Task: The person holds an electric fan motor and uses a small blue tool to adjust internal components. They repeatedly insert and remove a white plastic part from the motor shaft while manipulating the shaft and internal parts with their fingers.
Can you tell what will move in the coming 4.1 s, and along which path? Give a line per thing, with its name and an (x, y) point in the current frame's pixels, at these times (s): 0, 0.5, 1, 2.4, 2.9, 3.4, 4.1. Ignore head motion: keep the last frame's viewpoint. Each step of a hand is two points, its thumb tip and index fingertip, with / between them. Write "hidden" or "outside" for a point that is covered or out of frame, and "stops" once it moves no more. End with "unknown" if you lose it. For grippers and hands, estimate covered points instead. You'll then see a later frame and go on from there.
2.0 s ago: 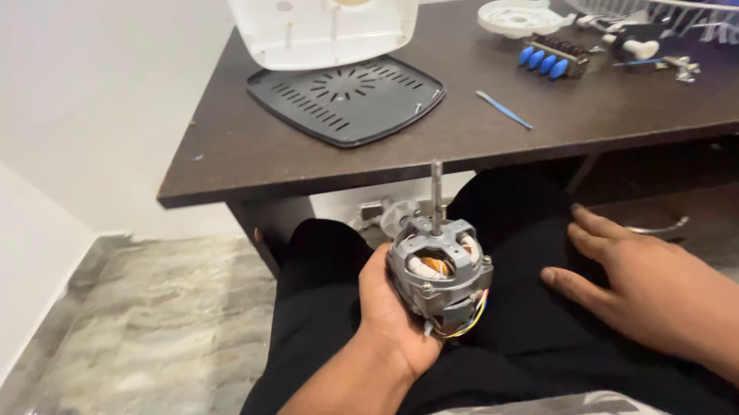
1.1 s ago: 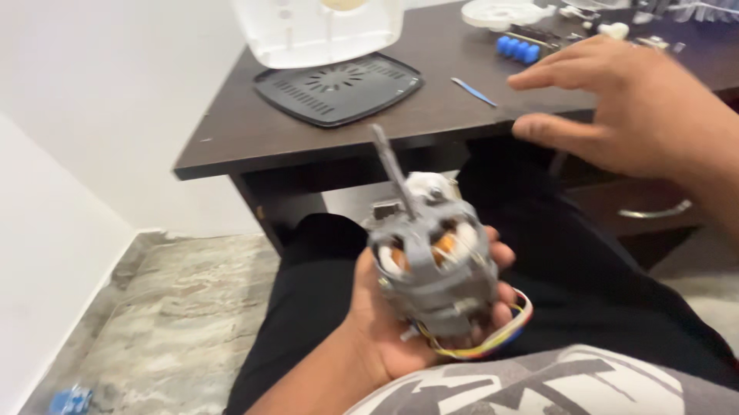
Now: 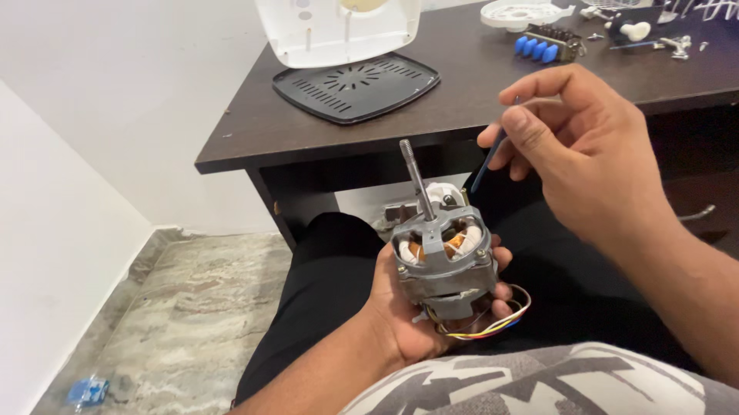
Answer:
electric fan motor: (446, 265) (456, 264) (466, 272) (480, 284) (485, 286) stops
small blue tool: (494, 148) (515, 141) (515, 143) (533, 161) (537, 163) (545, 173) (543, 170)
left hand: (434, 231)/(492, 238) (440, 230)/(501, 240) (444, 218)/(509, 247) (458, 225)/(523, 250) (461, 228)/(531, 251) (468, 233)/(533, 255) (467, 234)/(529, 257)
right hand: (512, 109)/(511, 102) (532, 108)/(526, 96) (528, 110)/(520, 99) (533, 134)/(508, 108) (546, 143)/(510, 121) (542, 158)/(531, 137) (534, 168)/(519, 138)

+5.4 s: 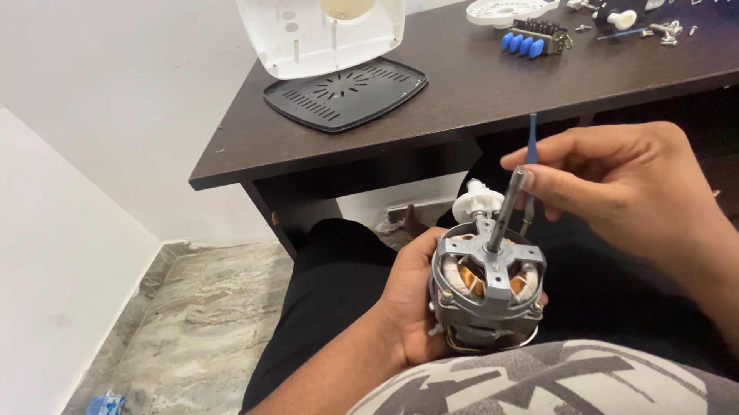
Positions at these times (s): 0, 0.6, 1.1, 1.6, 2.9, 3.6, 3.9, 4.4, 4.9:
electric fan motor: (486, 288) (481, 281) (490, 288) (490, 288) (506, 306) (510, 310) (517, 303) (511, 311) (505, 302)
small blue tool: (531, 165) (522, 165) (533, 168) (547, 178) (584, 163) (536, 199) (536, 215) (555, 225) (615, 194)
left hand: (461, 235)/(528, 252) (457, 230)/(523, 251) (465, 236)/(532, 253) (473, 231)/(531, 253) (491, 234)/(518, 260) (488, 235)/(474, 287) (498, 236)/(452, 215) (519, 184)/(516, 247) (542, 242)/(563, 239)
right hand: (531, 179)/(518, 165) (522, 192)/(513, 192) (525, 206)/(506, 150) (536, 207)/(518, 196) (581, 177)/(581, 174) (536, 201)/(533, 201) (542, 222)/(536, 227) (556, 220)/(554, 227) (620, 195)/(614, 195)

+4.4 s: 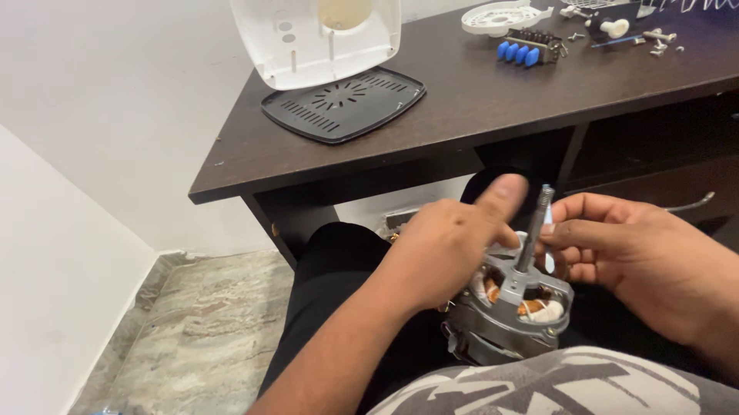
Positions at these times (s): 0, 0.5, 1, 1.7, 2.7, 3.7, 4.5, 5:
electric fan motor: (508, 316) (502, 307) (497, 308) (496, 297) (503, 308) (513, 309) (513, 313) (517, 308)
small blue tool: (548, 228) (606, 196) (577, 211) (563, 202) (578, 215) (622, 231) (600, 241) (609, 238)
left hand: (511, 190)/(512, 251) (536, 247)/(556, 243) (542, 234)/(556, 240) (509, 159)/(546, 200) (575, 196)/(574, 204) (604, 203)/(598, 195) (607, 221)/(620, 186) (644, 212)/(646, 205)
right hand: (549, 224)/(548, 230) (610, 198)/(605, 198) (581, 212)/(577, 208) (570, 208)/(566, 202) (572, 222)/(583, 177) (615, 239)/(639, 203) (595, 244)/(603, 228) (596, 250)/(616, 246)

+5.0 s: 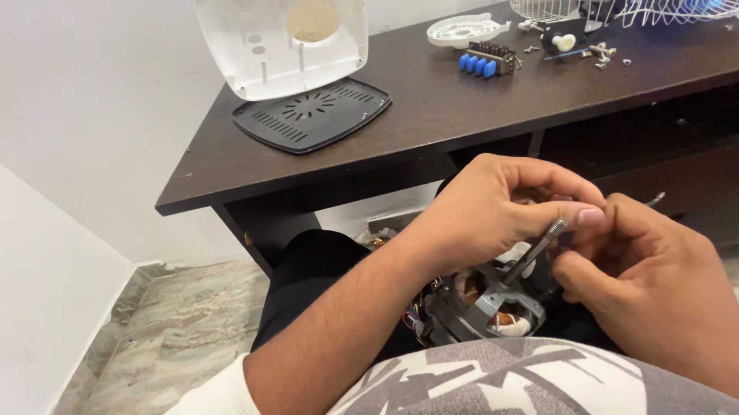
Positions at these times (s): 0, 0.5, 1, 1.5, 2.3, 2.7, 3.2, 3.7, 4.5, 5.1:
left hand: (593, 215)/(597, 209) (583, 201)/(572, 205) (579, 200)/(578, 201) (579, 203)/(587, 197) (576, 209)/(588, 207) (573, 209)/(587, 211) (574, 218)/(587, 217) (570, 218)/(574, 215) (559, 222)/(561, 213) (568, 222)/(572, 214)
right hand: (558, 251)/(576, 248) (560, 251)/(567, 243) (576, 227)/(556, 229) (574, 234)/(562, 237) (577, 240)/(562, 235) (571, 248)/(576, 246) (570, 243)/(557, 245) (555, 243)/(562, 246) (558, 250)/(567, 251) (571, 248)/(579, 253)

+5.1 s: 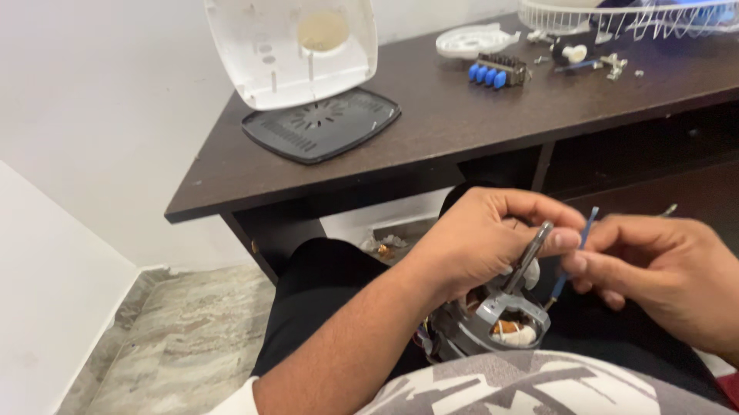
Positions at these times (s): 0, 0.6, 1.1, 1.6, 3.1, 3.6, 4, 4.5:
electric fan motor: (488, 322) (487, 323) (486, 321) (483, 324) (477, 321) (471, 322) stops
small blue tool: (575, 252) (566, 251) (567, 250) (570, 251) (553, 242) (546, 243) (542, 239) (540, 237)
left hand: (577, 237)/(579, 228) (576, 233)/(570, 225) (562, 206)/(578, 206) (572, 232)/(600, 208) (549, 214)/(585, 204) (547, 214)/(577, 202) (531, 209)/(559, 194) (522, 212)/(556, 202)
right hand: (578, 262)/(586, 266) (557, 267)/(584, 273) (555, 279)/(584, 292) (557, 279)/(583, 291) (554, 237)/(556, 245) (559, 230)/(545, 235) (550, 230)/(558, 246) (541, 231)/(544, 242)

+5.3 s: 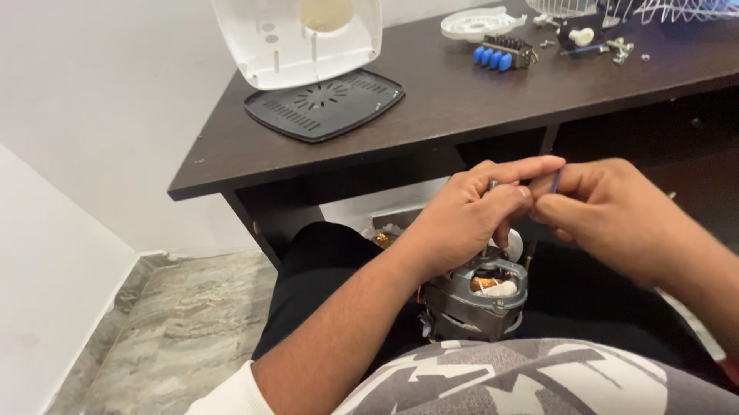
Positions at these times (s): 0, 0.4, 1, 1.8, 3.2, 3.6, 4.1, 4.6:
electric fan motor: (475, 295) (476, 295) (467, 293) (463, 288) (450, 265) (437, 209) (474, 232) (484, 238)
small blue tool: (547, 207) (538, 209) (517, 207) (495, 200) (554, 181) (584, 197) (601, 207) (598, 226)
left hand: (522, 191)/(556, 162) (515, 191)/(555, 165) (498, 182)/(527, 160) (485, 173)/(502, 163) (460, 231)/(464, 248) (468, 110)/(485, 205) (474, 167)/(495, 235) (485, 163)/(500, 213)
right hand: (536, 204)/(541, 223) (529, 212)/(539, 226) (508, 197)/(510, 207) (489, 201)/(494, 215) (544, 179)/(524, 180) (547, 201)/(531, 193) (571, 215)/(554, 220) (569, 235)/(561, 246)

